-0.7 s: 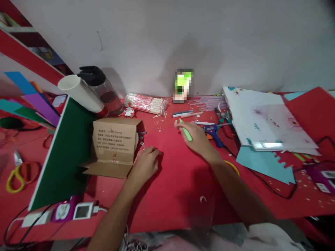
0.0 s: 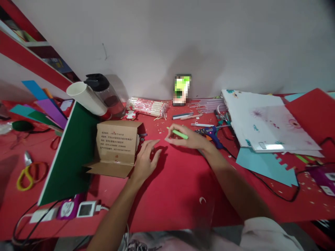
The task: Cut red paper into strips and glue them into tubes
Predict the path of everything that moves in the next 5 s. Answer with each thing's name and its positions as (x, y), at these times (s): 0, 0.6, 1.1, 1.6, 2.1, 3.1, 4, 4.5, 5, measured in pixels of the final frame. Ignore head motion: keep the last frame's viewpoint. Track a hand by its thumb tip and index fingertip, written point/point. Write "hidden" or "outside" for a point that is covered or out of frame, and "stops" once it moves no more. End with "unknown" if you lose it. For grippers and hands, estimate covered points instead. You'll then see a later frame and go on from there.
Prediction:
light green pen: (179, 134) (178, 134) (172, 139) (170, 136) (195, 122) (199, 121) stops
red paper sheet: (183, 170) (183, 170) (183, 170) (183, 170) (183, 170) (183, 170) (181, 173) (189, 171) (220, 170)
left hand: (158, 150)/(159, 141) (159, 149)/(161, 147) (162, 151)/(162, 148) (159, 149)/(160, 145) (147, 153)/(154, 145) (156, 156)/(156, 151) (157, 156)/(157, 153) (155, 151)/(153, 139) (161, 153)/(158, 139)
right hand: (169, 141)/(170, 137) (171, 133)/(166, 140) (164, 142)/(169, 144) (166, 135)/(167, 138) (195, 121)/(191, 117) (173, 154)/(171, 148) (170, 153)/(170, 154) (181, 153)/(181, 154) (213, 139)/(210, 144)

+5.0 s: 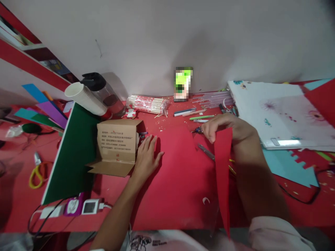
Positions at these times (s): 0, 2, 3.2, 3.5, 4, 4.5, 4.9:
red paper sheet: (223, 171) (185, 159) (183, 161) stops
left hand: (162, 151)/(158, 137) (157, 141)/(159, 138) (167, 145)/(169, 139) (167, 145)/(168, 138) (166, 144)/(166, 141) (166, 145)/(168, 139) (164, 145)/(164, 140)
right hand: (214, 138)/(213, 142) (179, 141)/(179, 142) (174, 143)/(175, 145) (174, 142)/(175, 145) (174, 142)/(171, 137) (176, 139)/(172, 139) (176, 140)/(172, 137)

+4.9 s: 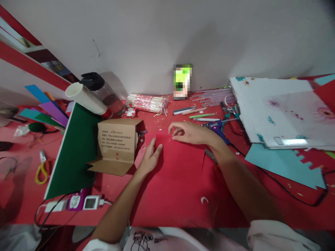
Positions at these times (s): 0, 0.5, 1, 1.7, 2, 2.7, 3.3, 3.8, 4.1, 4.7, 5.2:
right hand: (174, 138)/(170, 136) (174, 142)/(175, 141) (172, 142)/(173, 144) (172, 141)/(174, 143) (173, 140)/(174, 143) (172, 143)/(173, 145) (171, 143)/(172, 145) (171, 141)/(172, 144) (170, 142)/(168, 138) (172, 139)/(167, 142) (171, 139)/(167, 141)

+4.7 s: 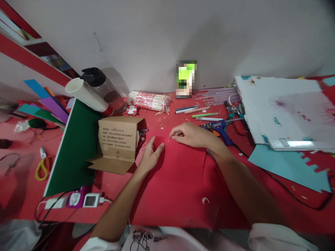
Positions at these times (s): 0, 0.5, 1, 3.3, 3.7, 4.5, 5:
light green pen: (205, 115) (205, 115) (205, 115) (201, 107) (198, 109) (182, 139) (180, 139)
left hand: (164, 142)/(164, 141) (164, 142)/(164, 141) (164, 142)/(163, 141) (160, 148)/(161, 143) stops
right hand: (174, 138)/(169, 141) (174, 138)/(169, 140) (173, 144)/(171, 144) (200, 113)/(200, 110) (198, 110)/(195, 111) (174, 141)/(176, 143) (173, 142)/(175, 144)

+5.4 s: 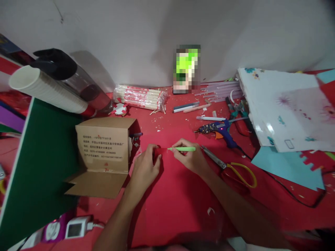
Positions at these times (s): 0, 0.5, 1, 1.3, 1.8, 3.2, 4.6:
light green pen: (182, 149) (193, 143) (207, 114) (200, 113) (225, 121) (223, 99) (201, 180)
left hand: (158, 155)/(158, 149) (158, 155)/(158, 149) (156, 155)/(157, 149) (155, 156)/(158, 150) (156, 155)/(157, 149) (156, 155)/(157, 151) (175, 173)/(179, 163)
right hand: (173, 149)/(174, 151) (185, 141)/(179, 139) (203, 119)/(199, 115) (201, 117)/(196, 116) (213, 124)/(209, 124) (212, 105)/(211, 100) (179, 181)/(188, 174)

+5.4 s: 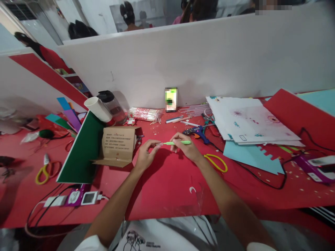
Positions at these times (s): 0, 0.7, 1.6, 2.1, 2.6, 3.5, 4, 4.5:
light green pen: (177, 143) (176, 136) (178, 127) stops
red paper sheet: (173, 164) (173, 164) (173, 164) (170, 157) (160, 145) (161, 145) (165, 150) (165, 153)
left hand: (159, 145)/(160, 143) (154, 149)/(153, 141) (155, 155)/(152, 154) (154, 145)/(152, 143) (147, 142)/(147, 140) (154, 142)/(154, 145) (155, 146)/(152, 133) (156, 146)/(154, 132)
right hand: (172, 140)/(172, 143) (172, 136)/(173, 137) (167, 155)/(165, 148) (176, 142)/(174, 135) (164, 147)/(162, 131) (160, 147)/(163, 131) (165, 142)/(160, 138) (165, 141)/(156, 144)

